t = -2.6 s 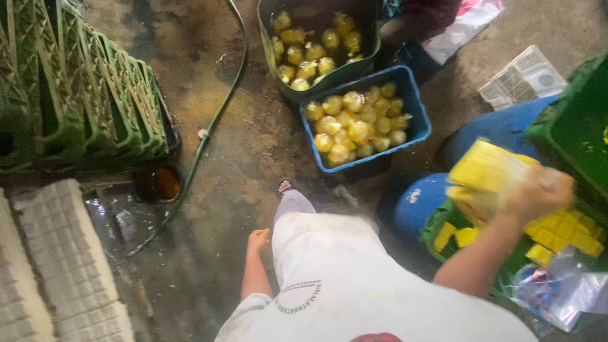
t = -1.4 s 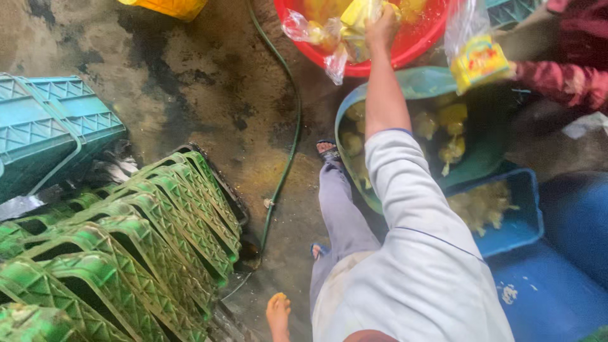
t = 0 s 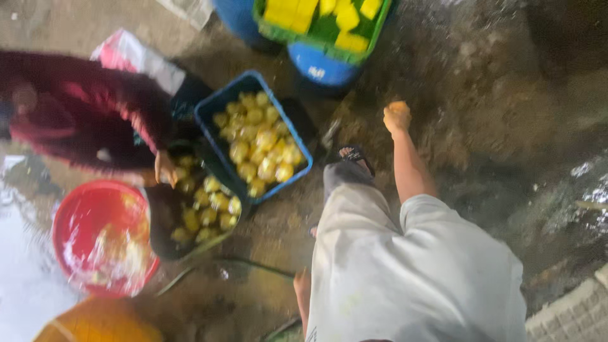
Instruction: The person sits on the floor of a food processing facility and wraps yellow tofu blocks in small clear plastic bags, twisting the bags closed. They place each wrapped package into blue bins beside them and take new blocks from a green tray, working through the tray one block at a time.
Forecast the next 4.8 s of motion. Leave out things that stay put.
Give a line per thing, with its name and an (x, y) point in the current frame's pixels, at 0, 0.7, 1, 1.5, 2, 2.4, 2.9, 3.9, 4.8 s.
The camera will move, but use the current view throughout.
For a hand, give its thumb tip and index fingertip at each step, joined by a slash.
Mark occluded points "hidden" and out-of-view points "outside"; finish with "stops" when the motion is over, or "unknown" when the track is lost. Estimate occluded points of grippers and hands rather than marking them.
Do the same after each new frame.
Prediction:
clear printed plastic bag: hidden outside outside (357, 33) (372, 11) outside (367, 4) (359, 81) (354, 23)
left hand: (307, 257)/(308, 262) (321, 62)/(315, 60) (374, 15)/(365, 27) (366, 43)/(361, 46) (365, 28)/(360, 22) outside (370, 16)/(355, 17) (363, 80)/(355, 89) (360, 24)/(346, 32)
right hand: (384, 101)/(386, 101) outside (376, 11)/(385, 9) (376, 17)/(376, 13) outside outside outside (347, 5)/outside outside

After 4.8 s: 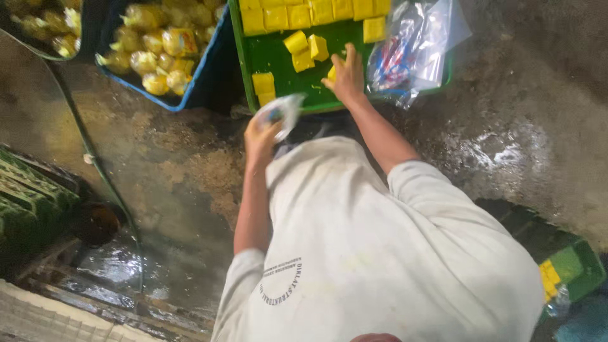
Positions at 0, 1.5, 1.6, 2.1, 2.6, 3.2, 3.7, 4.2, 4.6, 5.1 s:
clear printed plastic bag: (280, 114) (311, 90) (311, 88) (305, 84) (314, 77) (317, 82) (325, 93) (316, 102) (313, 87) (313, 102)
yellow tofu block: (318, 48) (342, 37) hidden hidden hidden hidden hidden hidden hidden hidden
yellow tofu block: (295, 42) (295, 42) (295, 42) (334, 39) (337, 41) hidden hidden hidden hidden hidden
yellow tofu block: (303, 60) (303, 60) (303, 60) (303, 60) (303, 60) (303, 60) (303, 60) (349, 69) (318, 87) hidden
left hand: (278, 122)/(271, 109) (302, 91)/(296, 77) (302, 89)/(298, 76) (298, 81)/(292, 73) (309, 69)/(301, 58) (324, 55)/(316, 41) (329, 96)/(327, 82) (305, 104)/(305, 91) (302, 80)/(301, 82) (295, 96)/(293, 88)
right hand: (325, 77)/(331, 58) (330, 35)/(339, 19) (306, 43)/(321, 28) (326, 33)/(339, 11) (326, 35)/(334, 25) (313, 75)/(318, 59) (300, 40)/(301, 38) (342, 69)/(335, 53) (304, 90)/(304, 74) (305, 110)/(304, 97)

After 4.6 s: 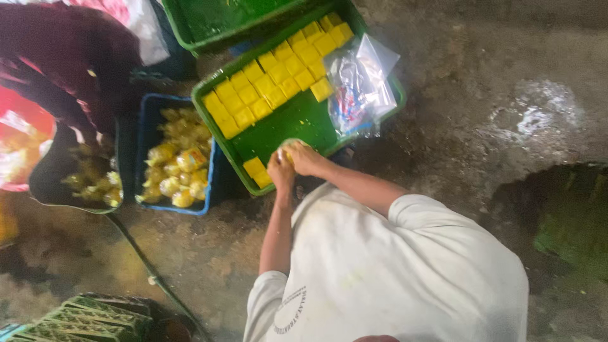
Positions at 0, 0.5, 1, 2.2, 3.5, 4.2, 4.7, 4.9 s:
clear printed plastic bag: (290, 149) (294, 159) (334, 114) (337, 101) stops
clear printed plastic bag: hidden hidden (358, 69) (260, 119) (242, 160) (236, 196) (219, 238) (203, 234)
yellow tofu block: (254, 167) (254, 167) (254, 167) hidden hidden (234, 152) (239, 148) (241, 162)
yellow tofu block: (263, 179) (263, 179) (263, 179) (263, 179) (263, 179) (263, 179) (238, 166) (251, 160)
left hand: (280, 147)/(281, 149) (280, 163)/(276, 157) (333, 118)/(332, 112) (242, 126)/(237, 132) (228, 165)/(213, 164) (228, 203)/(219, 204) (219, 240)/(220, 244) (203, 237)/(204, 241)
right hand: (285, 155)/(278, 143) (292, 170)/(287, 160) (359, 48)/(356, 44) (289, 113)/(278, 110) (250, 156)/(233, 147) (224, 152)/(220, 146) (238, 161)/(234, 149) (242, 173)/(238, 159)

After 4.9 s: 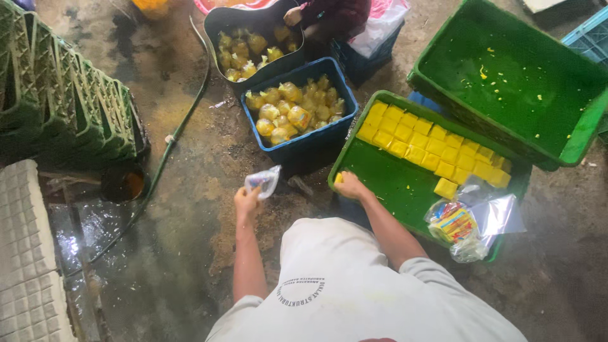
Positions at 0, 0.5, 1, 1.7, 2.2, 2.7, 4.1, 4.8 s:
clear printed plastic bag: (263, 181) (325, 162) (384, 210) (372, 210) (356, 205) (353, 204) (366, 214) (374, 189)
yellow tofu block: (339, 178) (387, 199) (401, 218) hidden hidden hidden hidden hidden
yellow tofu block: (354, 187) (385, 206) (407, 221) hidden hidden hidden hidden hidden
yellow tofu block: (446, 188) (446, 188) (446, 188) (447, 207) (454, 193) hidden hidden hidden
yellow tofu block: hidden hidden hidden (439, 190) (439, 190) (445, 196) (442, 185) (380, 187)
left hand: (261, 182)/(257, 184) (324, 161)/(314, 155) (380, 208)/(368, 203) (364, 210)/(360, 198) (343, 202)/(340, 193) (344, 205)/(336, 187) (354, 212)/(360, 207) (356, 183)/(355, 185)
right hand: (330, 183)/(337, 173) (374, 192)/(385, 189) (397, 213)/(396, 206) (406, 197)/(419, 195) (436, 188)/(453, 178) (434, 196)/(440, 185) (417, 175)/(418, 180) (372, 192)/(370, 182)

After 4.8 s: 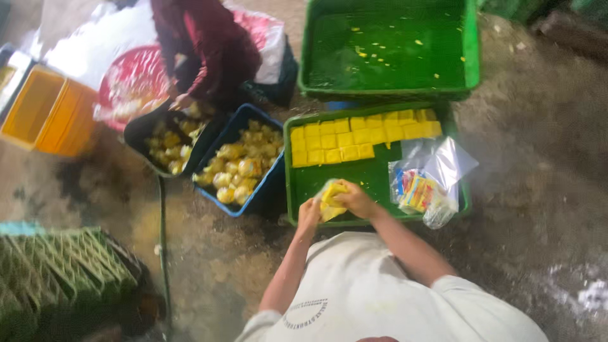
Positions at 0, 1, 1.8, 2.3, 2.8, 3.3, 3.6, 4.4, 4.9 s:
clear printed plastic bag: (331, 199) (289, 195) (283, 193) stops
clear printed plastic bag: hidden hidden (450, 147) (445, 143) (453, 145) (443, 144) (448, 149) (473, 129) (416, 147)
left hand: (319, 198)/(321, 198) (286, 201)/(285, 198) (267, 193)/(264, 191) (262, 196)/(261, 194) (262, 197)/(263, 195) (262, 207)/(262, 205) (257, 208)/(257, 207) (262, 201)/(263, 199) (343, 176)/(343, 171)
right hand: (335, 199)/(328, 191) (419, 155)/(425, 151) (427, 151)/(436, 148) (437, 152)/(450, 150) (465, 146)/(493, 129) (441, 135)/(453, 143) (451, 146)/(455, 136) (470, 108)/(489, 109) (446, 128)/(444, 121)

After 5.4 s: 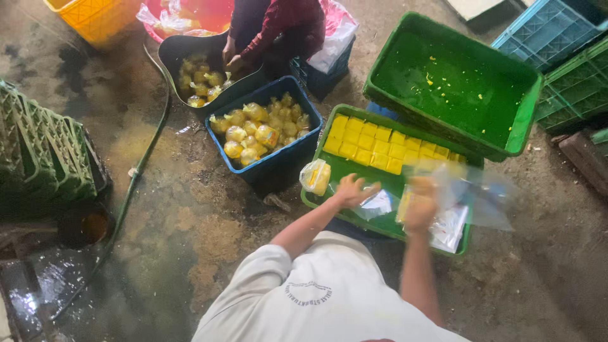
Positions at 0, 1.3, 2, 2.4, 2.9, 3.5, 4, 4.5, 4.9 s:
clear printed plastic bag: (472, 195) (330, 210) (292, 165) (298, 169) (303, 181) (325, 192) (320, 204) (339, 190) (347, 185)
left hand: (373, 191)/(369, 179) (324, 198)/(323, 194) (254, 156)/(259, 160) (258, 159)/(245, 156) (325, 187)/(324, 184) (319, 188)/(317, 184) (320, 189)/(319, 179) (326, 205)/(328, 191) (334, 196)/(338, 179)
right hand: (429, 187)/(425, 181) (325, 203)/(323, 205) (333, 184)/(328, 185) (344, 175)/(342, 176) (332, 188)/(331, 189) (328, 192)/(338, 200) (332, 197)/(342, 203) (346, 189)/(349, 176) (349, 178)/(353, 165)

